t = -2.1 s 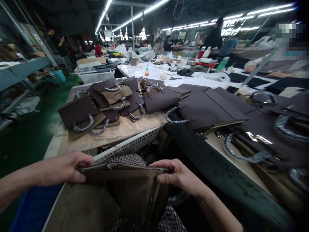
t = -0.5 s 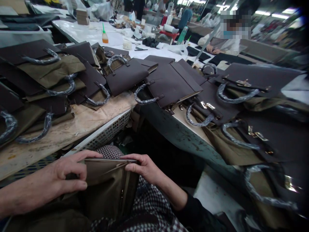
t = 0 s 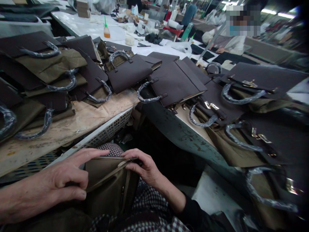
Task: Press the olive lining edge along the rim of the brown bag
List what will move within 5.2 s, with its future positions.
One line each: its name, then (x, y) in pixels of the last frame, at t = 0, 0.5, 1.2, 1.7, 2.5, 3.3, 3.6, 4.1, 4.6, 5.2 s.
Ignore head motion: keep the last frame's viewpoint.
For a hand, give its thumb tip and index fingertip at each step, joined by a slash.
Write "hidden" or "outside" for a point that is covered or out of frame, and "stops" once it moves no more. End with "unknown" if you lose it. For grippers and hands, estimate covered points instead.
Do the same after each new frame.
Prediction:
brown handbag with olive lining: (92, 198) (90, 199) (87, 191) (85, 193) (85, 193) (85, 195) (85, 197) (83, 200) (81, 201) (81, 203)
left hand: (87, 191)/(82, 202) (84, 189)/(79, 196) (97, 158)/(88, 166) (94, 155)/(81, 165) (93, 157)/(80, 165) (92, 157)/(80, 166) (92, 159)/(81, 167) (90, 158)/(80, 167) (89, 159)/(86, 165) (89, 158)/(80, 168)
right hand: (127, 167)/(125, 160) (128, 170)/(122, 167) (125, 159)/(128, 161) (124, 159)/(125, 160) (124, 159)/(125, 149) (128, 158)/(121, 156) (126, 163)/(122, 160) (125, 161)/(121, 157) (125, 161)/(121, 157) (123, 162)/(120, 163)

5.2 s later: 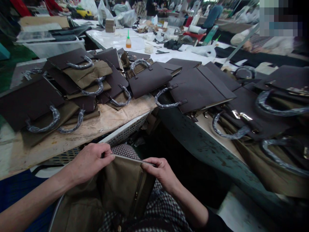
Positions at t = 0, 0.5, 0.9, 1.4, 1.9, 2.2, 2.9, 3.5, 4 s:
brown handbag with olive lining: (107, 193) (107, 198) (101, 200) (106, 199) (110, 190) (110, 192) (94, 228) (92, 208) (92, 207)
left hand: (114, 155)/(107, 162) (112, 158)/(106, 165) (102, 164)/(92, 168) (98, 160)/(88, 171) (105, 152)/(99, 152) (106, 153)/(103, 150) (55, 224)/(87, 186) (76, 193)/(94, 172) (87, 172)/(91, 176)
right hand: (143, 164)/(139, 165) (115, 165)/(124, 171) (112, 163)/(112, 166) (116, 163)/(105, 166) (121, 159)/(113, 158) (106, 159)/(103, 151) (115, 160)/(97, 162) (98, 165)/(97, 162) (99, 161)/(95, 162)

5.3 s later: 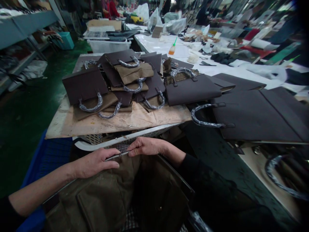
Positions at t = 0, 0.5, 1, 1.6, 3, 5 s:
brown handbag with olive lining: (123, 197) (122, 196) (124, 194) (129, 208) (120, 196) (110, 200)
left hand: (120, 163)/(121, 162) (118, 158)/(114, 162) (122, 157)/(122, 154) (134, 156)/(127, 162) (77, 231)/(90, 195) unknown

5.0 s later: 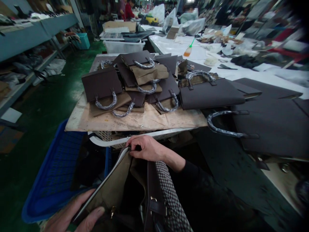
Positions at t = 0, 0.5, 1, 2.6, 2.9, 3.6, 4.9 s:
brown handbag with olive lining: (125, 197) (124, 201) (122, 204) (129, 199) (128, 199) (130, 202) (125, 201)
right hand: (131, 154)/(136, 154) (130, 152)/(132, 153) (129, 153)/(132, 154) (126, 155)/(128, 155) (124, 154)/(124, 152) (124, 154)/(119, 154) (124, 158)/(121, 157)

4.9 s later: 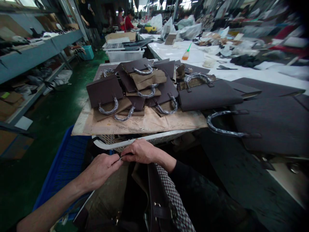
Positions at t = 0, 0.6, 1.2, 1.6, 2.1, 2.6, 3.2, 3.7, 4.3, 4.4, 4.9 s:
brown handbag with olive lining: (126, 198) (134, 191) (137, 189) (135, 193) (135, 192) (135, 191) (125, 193) (152, 219) (146, 222) (147, 222) (148, 211)
left hand: (122, 161)/(115, 171) (127, 158)/(118, 166) (130, 158)/(127, 161) (129, 160)/(125, 162) (132, 160)/(131, 160) (135, 157)/(131, 159) (128, 157)/(125, 153) (115, 168)/(124, 167) (141, 189)/(146, 177) (144, 189)/(147, 179) (152, 181)/(145, 182)
right hand: (124, 159)/(122, 158) (135, 156)/(127, 150) (136, 153)/(135, 150) (135, 162)/(136, 160) (136, 154)/(138, 154) (135, 152)/(139, 147) (132, 228)/(133, 184) outside/(180, 196) (181, 203)/(169, 187) (181, 202)/(169, 187) (187, 197)/(172, 184)

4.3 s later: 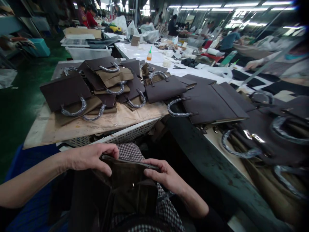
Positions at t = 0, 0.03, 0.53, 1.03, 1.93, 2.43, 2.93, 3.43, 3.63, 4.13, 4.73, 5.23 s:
brown handbag with olive lining: (118, 197) (119, 196) (121, 188) (120, 191) (118, 194) (113, 196) (111, 193) (111, 193) (110, 193) (109, 195) (121, 191) (119, 192)
left hand: (111, 172)/(117, 162) (114, 171)/(118, 162) (123, 164)/(118, 167) (123, 161)/(115, 163) (123, 160)/(116, 162) (113, 162)/(106, 164) (105, 158)/(97, 161) (105, 157)/(98, 160) (105, 157)/(98, 160) (98, 160)/(92, 161) (105, 154)/(99, 155) (106, 155)/(100, 149)
right hand: (146, 171)/(139, 164) (146, 170)/(139, 164) (150, 165)/(141, 161) (147, 162)/(140, 163) (137, 164)/(143, 170) (122, 164)/(129, 167) (121, 162)/(126, 167) (121, 162)/(126, 166) (118, 161)/(125, 166) (108, 161)/(113, 163) (120, 159)/(126, 161) (113, 158)/(117, 160)

